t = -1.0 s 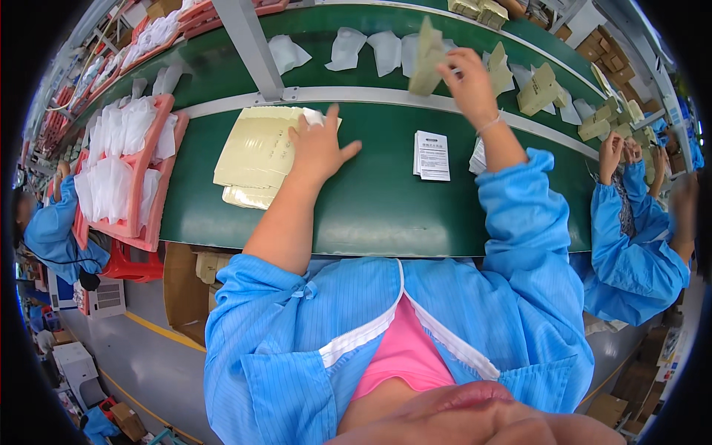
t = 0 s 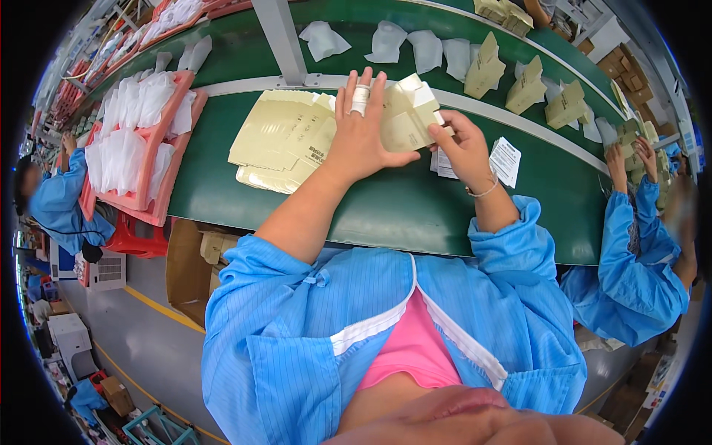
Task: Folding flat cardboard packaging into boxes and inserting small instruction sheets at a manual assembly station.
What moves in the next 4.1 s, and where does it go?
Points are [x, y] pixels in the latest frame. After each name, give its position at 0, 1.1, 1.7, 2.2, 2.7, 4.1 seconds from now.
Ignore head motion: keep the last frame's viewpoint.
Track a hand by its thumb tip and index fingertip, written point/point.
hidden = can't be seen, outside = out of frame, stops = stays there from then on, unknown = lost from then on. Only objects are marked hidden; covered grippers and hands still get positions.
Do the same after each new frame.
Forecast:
beige cardboard box: [403, 116] [404, 137] [413, 140] [408, 98] [412, 105] [414, 109]
left hand: [401, 133]/[385, 75] [414, 159]/[395, 109] [418, 162]/[401, 99] [401, 124]/[369, 77] [404, 129]/[386, 88] [409, 143]/[398, 93]
right hand: [427, 132]/[425, 114] [419, 144]/[404, 120] [418, 163]/[426, 115] [448, 178]/[443, 147] [453, 182]/[448, 160] [424, 132]/[425, 104]

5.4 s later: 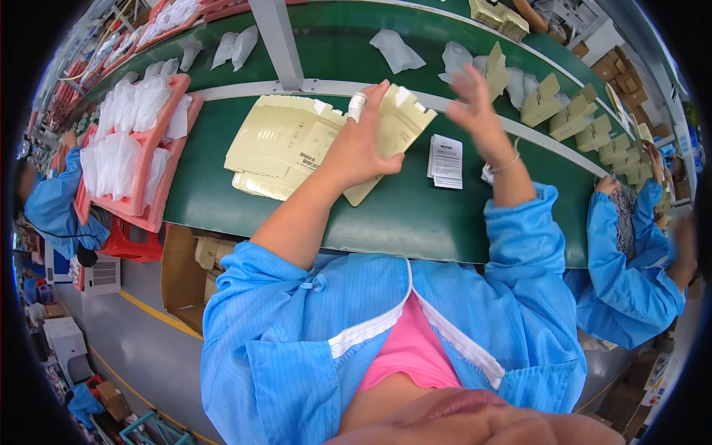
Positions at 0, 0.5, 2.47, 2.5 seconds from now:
beige cardboard box: [395, 131] [417, 136] [408, 123] [407, 124]
left hand: [397, 163]/[386, 89] [418, 183]/[393, 97] [401, 144]/[393, 113] [401, 145]/[393, 113]
right hand: [445, 107]/[468, 67] [433, 141]/[457, 82] [452, 193]/[451, 176] [452, 193]/[451, 177]

